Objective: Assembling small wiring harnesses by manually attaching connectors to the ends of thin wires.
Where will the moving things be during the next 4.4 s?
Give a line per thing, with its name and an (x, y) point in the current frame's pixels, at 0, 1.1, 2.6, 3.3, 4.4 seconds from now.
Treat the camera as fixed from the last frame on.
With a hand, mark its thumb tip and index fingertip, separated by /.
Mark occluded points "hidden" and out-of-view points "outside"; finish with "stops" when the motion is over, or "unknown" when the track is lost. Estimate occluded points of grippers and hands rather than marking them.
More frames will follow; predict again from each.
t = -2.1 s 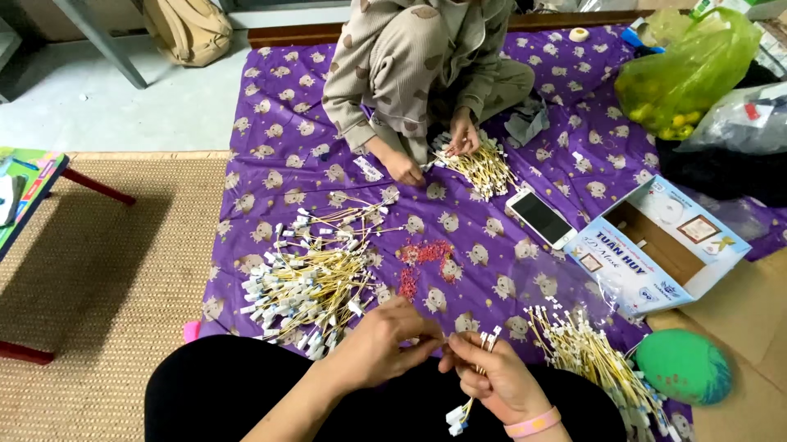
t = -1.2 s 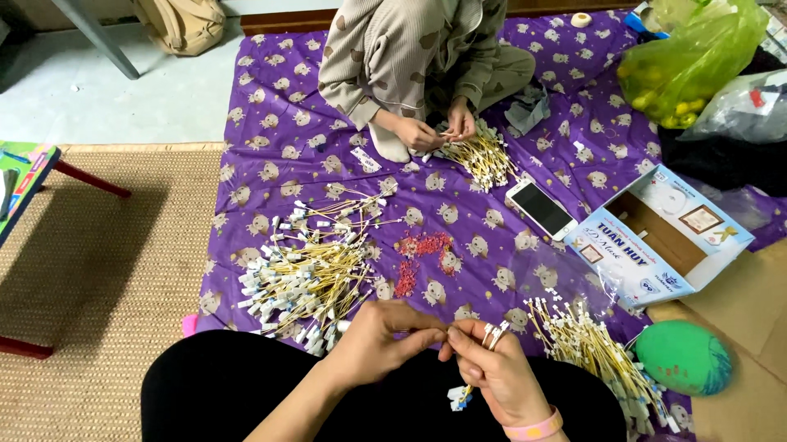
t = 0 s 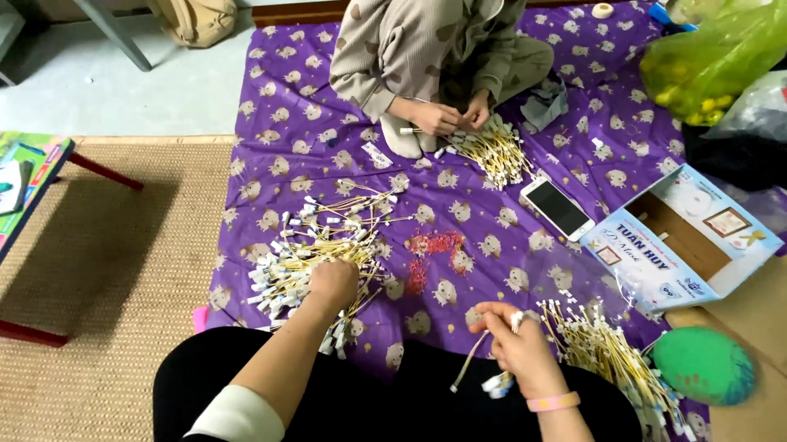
bundle of yellow wires with white connectors: (507, 356) (472, 335) (490, 383) (486, 382) (471, 387)
yellow wire with white connector: hidden (393, 316) (439, 359) (444, 360) (444, 336)
left hand: (345, 279)/(341, 280) (433, 313)/(430, 327) (408, 305)/(408, 302) (439, 321)/(437, 318) (450, 346)/(457, 337)
right hand: (488, 320)/(476, 311) (449, 309)/(442, 304) (485, 347)/(474, 345) (478, 343)/(468, 342) (467, 341)/(460, 344)

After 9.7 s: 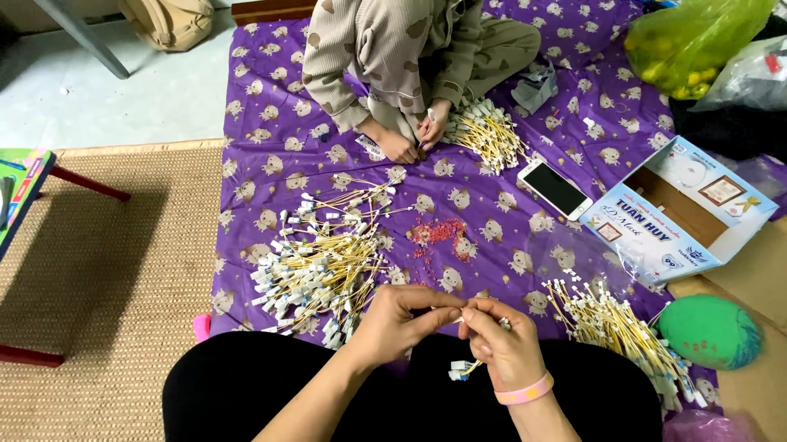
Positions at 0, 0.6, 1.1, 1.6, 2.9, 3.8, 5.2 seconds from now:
bundle of yellow wires with white connectors: (482, 351) (480, 363) (483, 355) (483, 352) (502, 369) (500, 363) (489, 353)
yellow wire with white connector: hidden hidden hidden hidden (401, 317) (450, 352) (448, 308)
left hand: (454, 315)/(462, 304) (453, 318)/(458, 309) (447, 318)/(456, 309) (449, 317)/(451, 312) (426, 312)/(430, 308) (410, 262)/(412, 259) (455, 313)/(458, 308)
right hand: (470, 314)/(464, 309) (473, 309)/(465, 310) (467, 312)/(461, 309) (464, 313)/(457, 308) (482, 312)/(477, 287) (481, 312)/(472, 313) (473, 310)/(469, 295)

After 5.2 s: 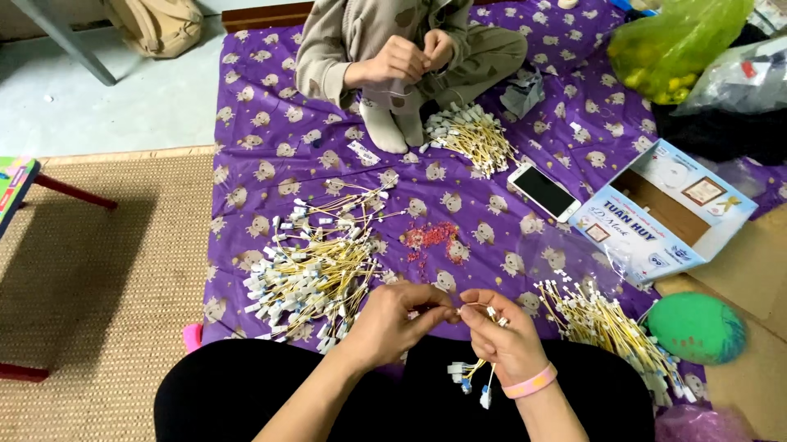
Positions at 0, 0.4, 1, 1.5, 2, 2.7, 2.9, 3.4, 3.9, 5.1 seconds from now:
bundle of yellow wires with white connectors: (483, 356) (485, 361) (483, 360) (478, 352) (471, 348) (502, 326) (498, 324) (487, 315) (486, 317) (485, 327)
yellow wire with white connector: hidden hidden hidden hidden hidden hidden (362, 297) (440, 311) (442, 313) (445, 290)
left hand: (449, 316)/(452, 312) (445, 320)/(452, 311) (445, 322)/(455, 315) (471, 325)/(475, 298) (477, 355)/(472, 368) (352, 281)/(348, 283) (381, 272)/(379, 274) (410, 274)/(413, 270) (410, 260)/(406, 255) (462, 290)/(468, 284)
right hand: (467, 314)/(463, 300) (466, 315)/(458, 314) (462, 319)/(453, 314) (481, 302)/(473, 300) (473, 307)/(442, 303) (493, 290)/(481, 284) (478, 296)/(470, 287) (460, 297)/(456, 300) (464, 292)/(461, 290) (470, 290)/(465, 298)

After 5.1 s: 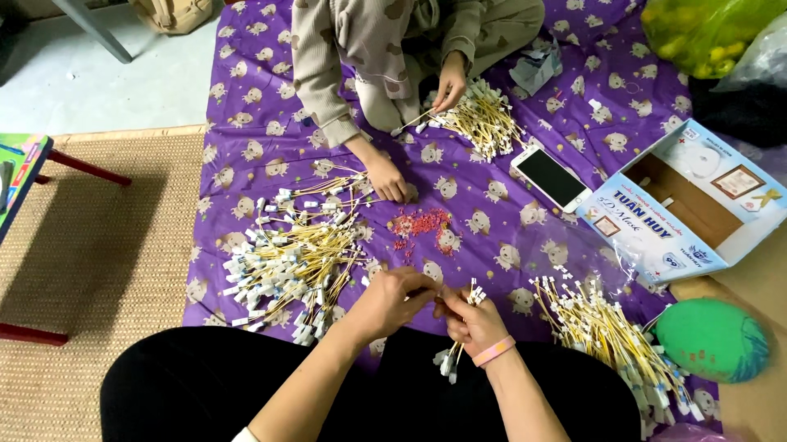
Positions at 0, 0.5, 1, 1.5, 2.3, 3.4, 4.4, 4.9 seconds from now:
yellow wire with white connector: (416, 292) (410, 293) (417, 295) (434, 308) hidden hidden hidden hidden
yellow wire with white connector: hidden hidden hidden hidden (410, 304) (409, 317) (427, 291) (428, 292)
left hand: (429, 295)/(436, 288) (433, 297)/(442, 291) (436, 307)/(434, 296) (363, 271)/(364, 270) (408, 308)/(410, 313) (398, 270)/(395, 268) (431, 300)/(434, 292) (433, 299)/(438, 294)
right hand: (448, 291)/(442, 300) (447, 296)/(444, 296) (440, 296)/(435, 299) (456, 284)/(441, 286) (429, 299)/(428, 290) (434, 297)/(431, 297) (442, 294)/(441, 284) (441, 290)/(437, 291)

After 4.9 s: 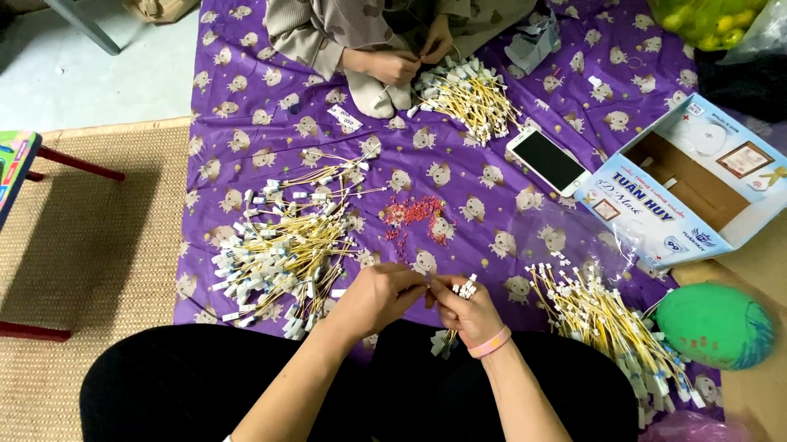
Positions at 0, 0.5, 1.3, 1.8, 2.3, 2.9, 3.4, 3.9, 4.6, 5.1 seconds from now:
yellow wire with white connector: hidden hidden hidden hidden hidden (372, 299) (394, 311) (409, 289) (413, 281) (402, 285)
left hand: (419, 292)/(425, 286) (421, 290)/(425, 285) (426, 297)/(421, 289) (321, 258)/(312, 260) (302, 260)/(297, 265) (391, 292)/(393, 291) (384, 255)/(384, 252) (398, 255)/(397, 254) (418, 289)/(421, 283) (415, 293)/(417, 281)
right hand: (429, 281)/(426, 283) (432, 282)/(428, 283) (421, 288)/(419, 297) (460, 257)/(454, 277) (482, 253)/(451, 267) (428, 277)/(425, 265) (424, 286)/(424, 286) (432, 280)/(428, 279) (435, 284)/(428, 282) (434, 285)/(424, 276)

